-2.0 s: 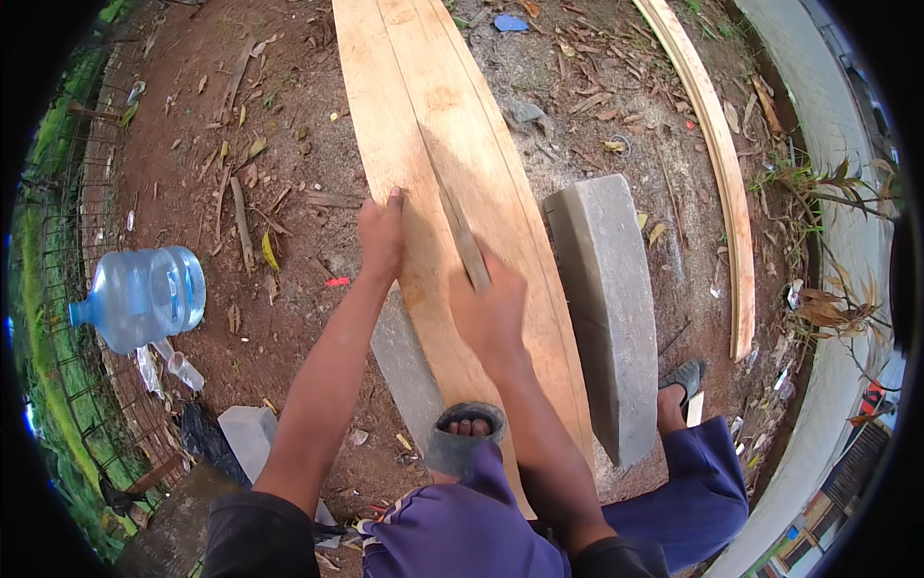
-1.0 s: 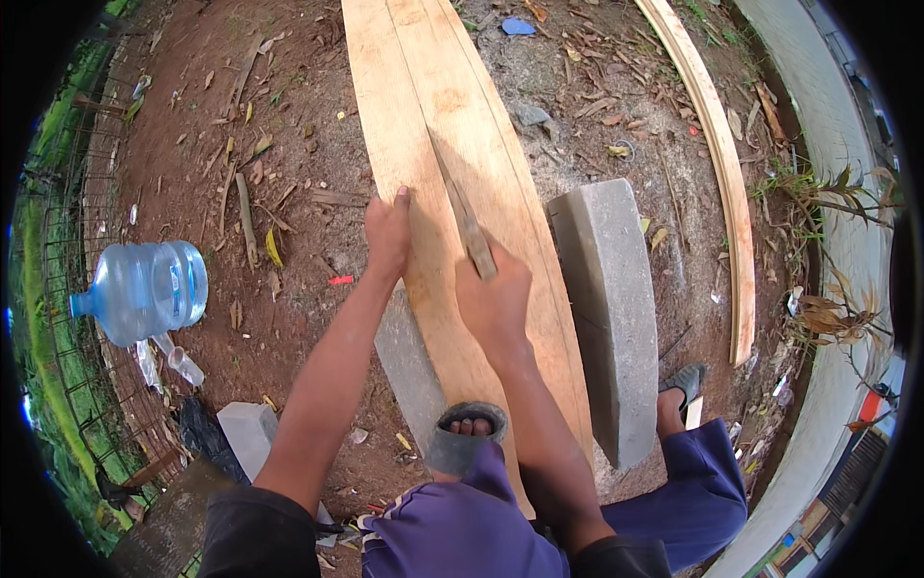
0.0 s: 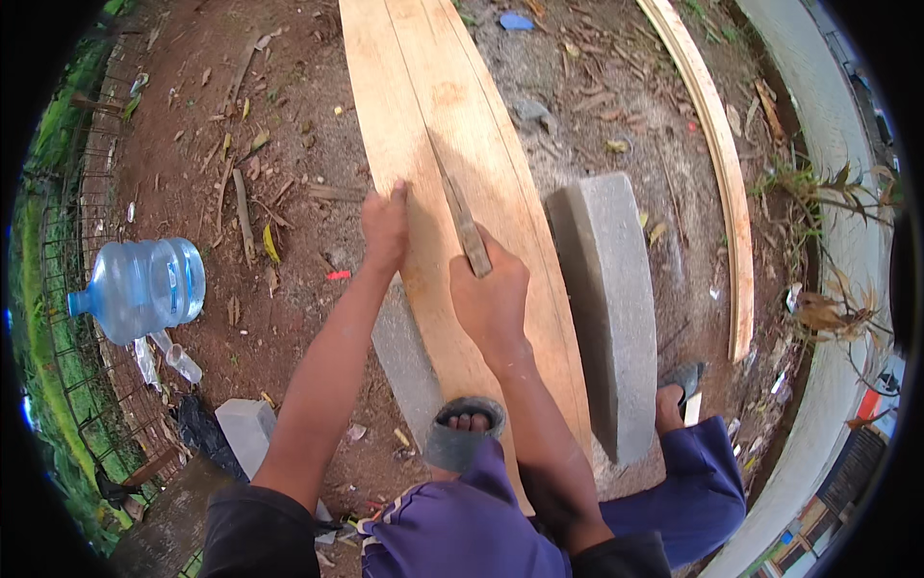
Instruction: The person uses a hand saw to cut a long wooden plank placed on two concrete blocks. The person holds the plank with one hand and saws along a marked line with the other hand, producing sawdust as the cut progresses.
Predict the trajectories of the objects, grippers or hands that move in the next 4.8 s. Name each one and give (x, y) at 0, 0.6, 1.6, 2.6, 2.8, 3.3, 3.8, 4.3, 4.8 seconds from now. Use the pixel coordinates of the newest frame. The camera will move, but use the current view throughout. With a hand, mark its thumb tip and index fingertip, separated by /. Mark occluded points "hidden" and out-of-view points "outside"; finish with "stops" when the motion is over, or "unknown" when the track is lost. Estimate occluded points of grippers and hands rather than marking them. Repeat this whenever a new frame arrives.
hand saw with wooden handle: (459, 211) (477, 291) (475, 289) (478, 309) (492, 341) (492, 334) (487, 321) (480, 300) (479, 312)
right hand: (463, 261)/(472, 226) (489, 366)/(496, 325) (484, 362)/(499, 319) (491, 385)/(503, 342) (510, 423)/(517, 380) (505, 412)/(516, 365) (500, 399)/(511, 355) (494, 376)/(497, 334) (492, 386)/(498, 347)

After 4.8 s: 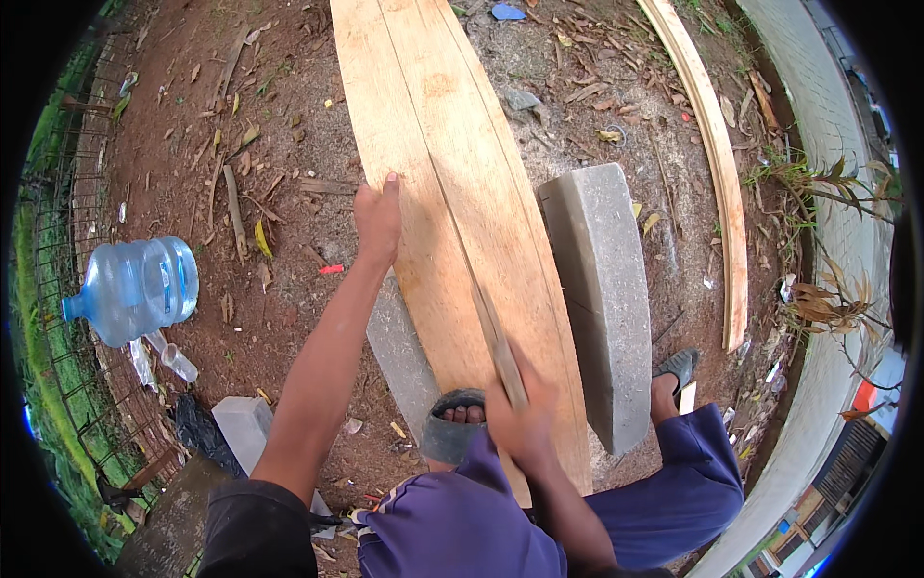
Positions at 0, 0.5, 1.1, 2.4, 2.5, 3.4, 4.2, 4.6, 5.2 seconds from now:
hand saw with wooden handle: (484, 303) (487, 286) (476, 220) (557, 338) (575, 358) (546, 229) (572, 346) (564, 300) (574, 362)
left hand: (394, 178)/(394, 192) (401, 176)/(402, 192) (405, 170)/(403, 183) (400, 171)/(402, 188) (399, 172)/(399, 189) (393, 171)/(396, 184) (379, 176)/(385, 186) stops
right hand: (495, 379)/(502, 339) (493, 358)/(504, 318) (478, 288)/(489, 254) (556, 441)/(582, 397) (571, 452)/(592, 414) (554, 301)/(569, 260) (582, 429)/(600, 379) (574, 390)/(587, 344) (590, 438)/(601, 395)

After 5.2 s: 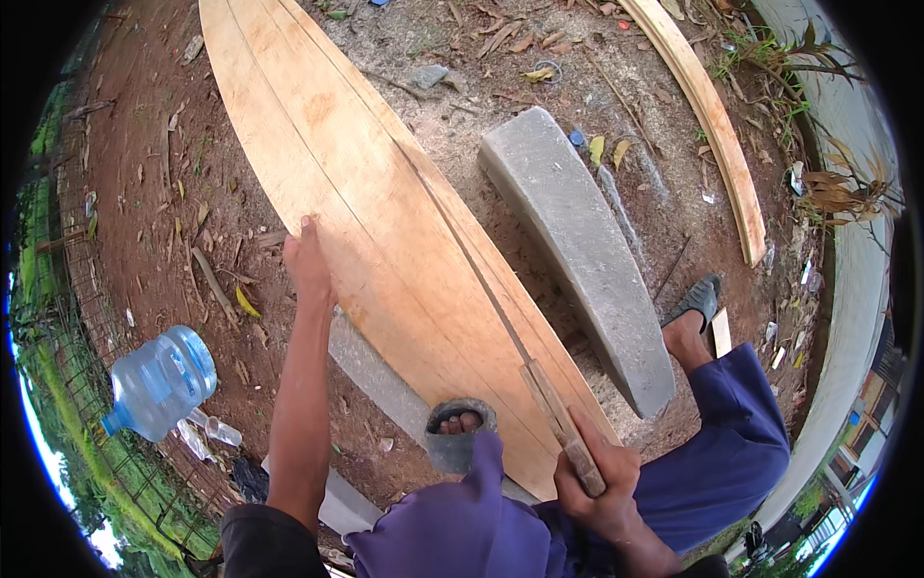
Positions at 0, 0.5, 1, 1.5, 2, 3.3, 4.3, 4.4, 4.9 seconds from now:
hand saw with wooden handle: (528, 364) (529, 356) (533, 367) (534, 368) (531, 365) (464, 222) (470, 235) (492, 275) (490, 280)
right hand: (566, 444)/(567, 396) (564, 437)/(565, 385) (567, 461)/(580, 404) (570, 452)/(570, 407) (568, 454)/(569, 402) (477, 285)/(485, 236) (482, 281)/(489, 238) (508, 342)/(515, 288) (504, 337)/(500, 288)

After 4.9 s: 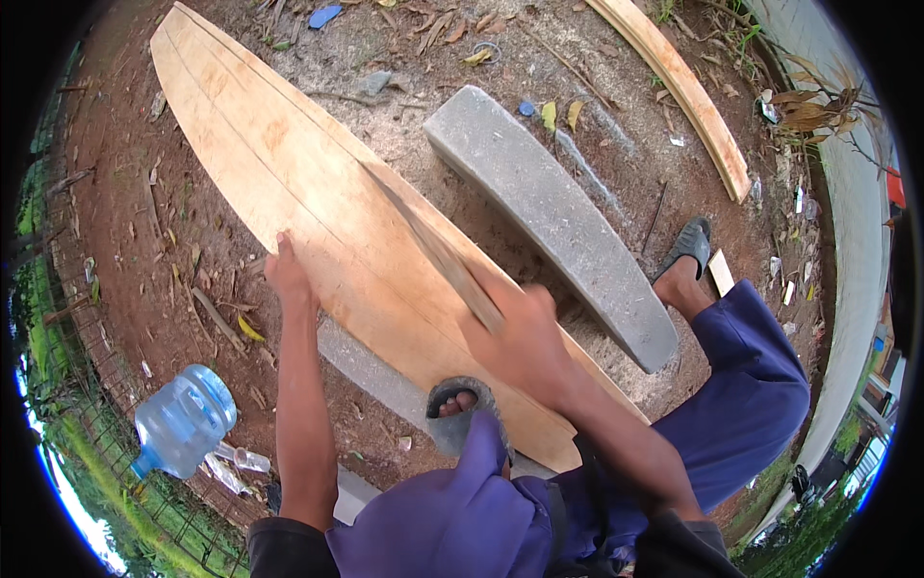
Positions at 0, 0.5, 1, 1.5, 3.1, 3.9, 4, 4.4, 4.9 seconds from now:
hand saw with wooden handle: (445, 257) (444, 248) (440, 239) (439, 241) (568, 369) (472, 247) (512, 295) (474, 255) (479, 258)
right hand: (469, 310)/(456, 263) (466, 303)/(460, 257) (467, 302)/(469, 250) (478, 301)/(477, 255) (600, 428)/(589, 383) (509, 305)/(502, 261) (558, 368)/(549, 322) (526, 320)/(511, 278) (528, 327)/(517, 285)

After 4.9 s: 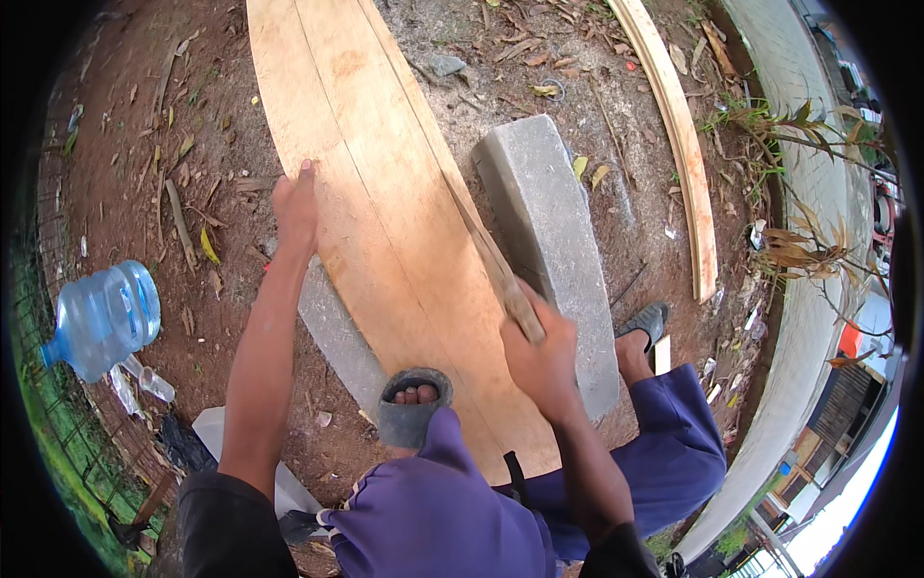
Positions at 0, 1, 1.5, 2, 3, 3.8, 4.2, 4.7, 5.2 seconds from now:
hand saw with wooden handle: (498, 269) (502, 285) (499, 278) (511, 302) (515, 305) (535, 336) (555, 394) (552, 402) (489, 288)
right hand: (521, 344)/(523, 304) (522, 346)/(525, 306) (519, 353)/(523, 311) (532, 366)/(535, 326) (533, 374)/(537, 333) (553, 403)/(555, 366) (570, 451)/(576, 416) (566, 461)/(572, 426) (499, 381)/(515, 330)

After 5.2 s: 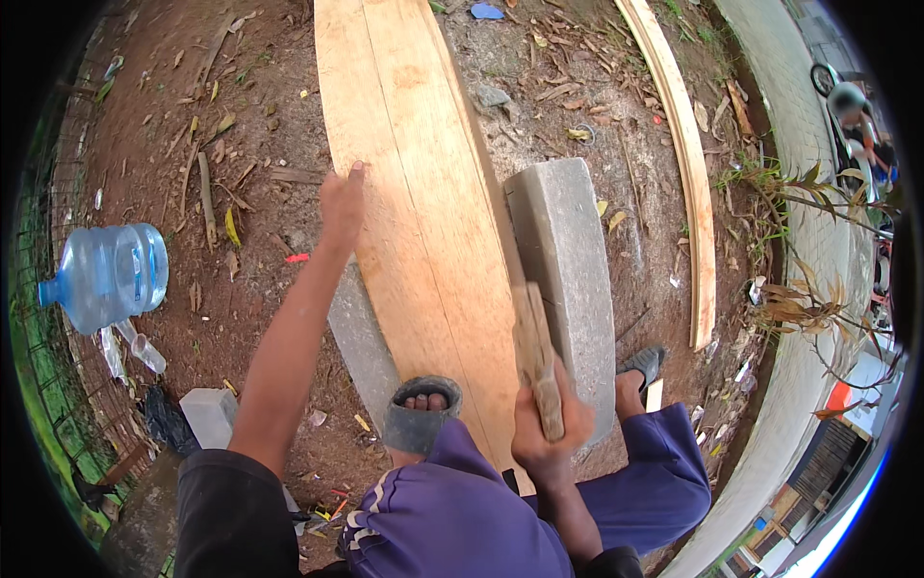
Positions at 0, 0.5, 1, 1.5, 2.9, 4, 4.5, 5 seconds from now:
hand saw with wooden handle: (528, 303) (498, 405) (450, 267) (452, 298) (476, 382) (443, 248) stops
wide wooden plank with marked lines: (420, 162) (427, 162) (427, 162) (426, 166) (421, 165) (424, 174) (426, 175) (433, 138)
left hand: (362, 165)/(359, 184) (368, 161)/(368, 176) (368, 164)/(368, 173) (370, 161)/(369, 176) (363, 165)/(364, 183) (362, 188)/(371, 205) (368, 188)/(373, 210) (368, 128)/(376, 145)
right hand: (524, 390)/(548, 344) (509, 481)/(523, 445) (459, 346)/(470, 306) (462, 373)/(476, 333) (479, 438)/(487, 397) (516, 362)/(535, 378) (520, 362)/(536, 385) (520, 320)/(536, 338)

